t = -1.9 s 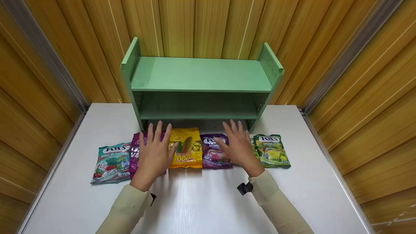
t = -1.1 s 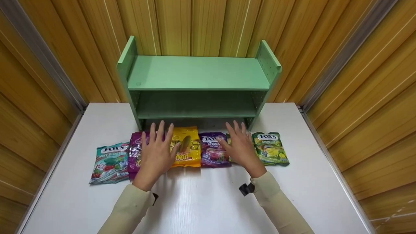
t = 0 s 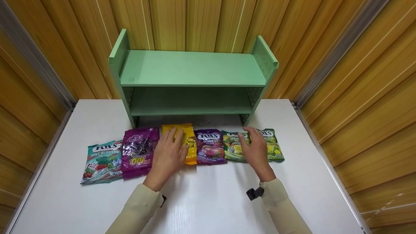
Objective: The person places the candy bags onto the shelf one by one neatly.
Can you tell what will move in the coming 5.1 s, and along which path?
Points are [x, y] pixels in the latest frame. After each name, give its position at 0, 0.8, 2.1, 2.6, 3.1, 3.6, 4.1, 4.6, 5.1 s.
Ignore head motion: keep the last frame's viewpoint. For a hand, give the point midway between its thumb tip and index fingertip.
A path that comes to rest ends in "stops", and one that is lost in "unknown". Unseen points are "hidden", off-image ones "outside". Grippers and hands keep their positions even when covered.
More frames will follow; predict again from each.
left hand: [189, 140] [200, 143] [225, 148] [232, 153] [233, 155] stops
right hand: [244, 134] [262, 138] [271, 142] stops

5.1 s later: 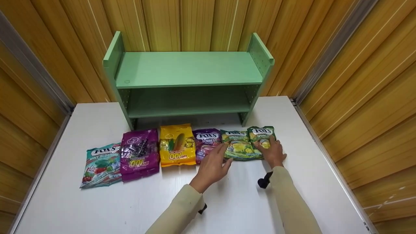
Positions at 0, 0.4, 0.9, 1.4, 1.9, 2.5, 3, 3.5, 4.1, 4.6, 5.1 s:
green Fox's Spring Tea candy bag: [263, 142] [264, 141] [265, 141] [266, 142] [261, 138] [252, 137] [245, 140] [234, 141] [232, 142] stops
right hand: [267, 141] [268, 141] [270, 141] [273, 141] [268, 138] [260, 137] [253, 140] [246, 142] stops

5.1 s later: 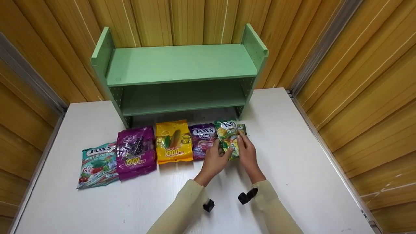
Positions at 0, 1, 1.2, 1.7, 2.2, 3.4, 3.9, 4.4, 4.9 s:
green Fox's Spring Tea candy bag: [228, 138] [228, 138] [227, 138] [229, 139] [229, 138] [233, 131] [234, 125] [233, 119] [229, 112]
left hand: [231, 144] [228, 145] [226, 145] [224, 145] [223, 144] [225, 140] [224, 137] [223, 133] [218, 128]
right hand: [241, 135] [240, 134] [240, 133] [250, 135] [245, 142] [248, 136] [249, 130] [248, 124] [248, 120]

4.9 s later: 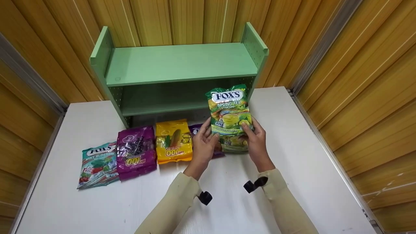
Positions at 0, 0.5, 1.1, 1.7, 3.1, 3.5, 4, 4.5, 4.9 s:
green Fox's Spring Tea candy bag: [229, 112] [227, 106] [224, 100] [223, 97] [223, 85] [223, 86] [223, 83] stops
left hand: [218, 127] [216, 121] [213, 115] [212, 110] [213, 99] [212, 97] [212, 95] stops
right hand: [249, 120] [248, 115] [246, 112] [245, 108] [247, 98] stops

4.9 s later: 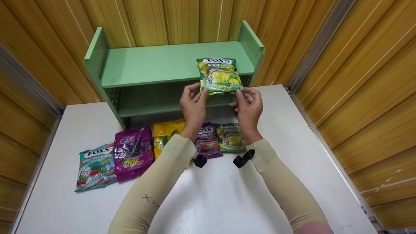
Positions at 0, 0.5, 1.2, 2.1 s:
green Fox's Spring Tea candy bag: [220, 76] [221, 73] [220, 69] [223, 64]
left hand: [208, 88] [210, 87] [212, 86] [218, 83]
right hand: [244, 92] [244, 90] [242, 87] [245, 81]

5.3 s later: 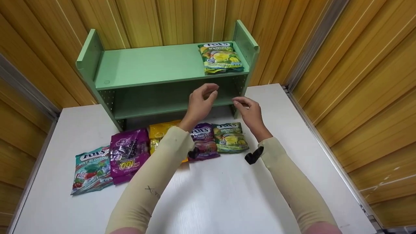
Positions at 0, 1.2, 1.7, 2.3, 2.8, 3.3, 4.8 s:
left hand: [221, 91] [224, 119] [226, 128] [227, 135] [226, 136] stops
right hand: [236, 102] [243, 120] [243, 128] [245, 133] stops

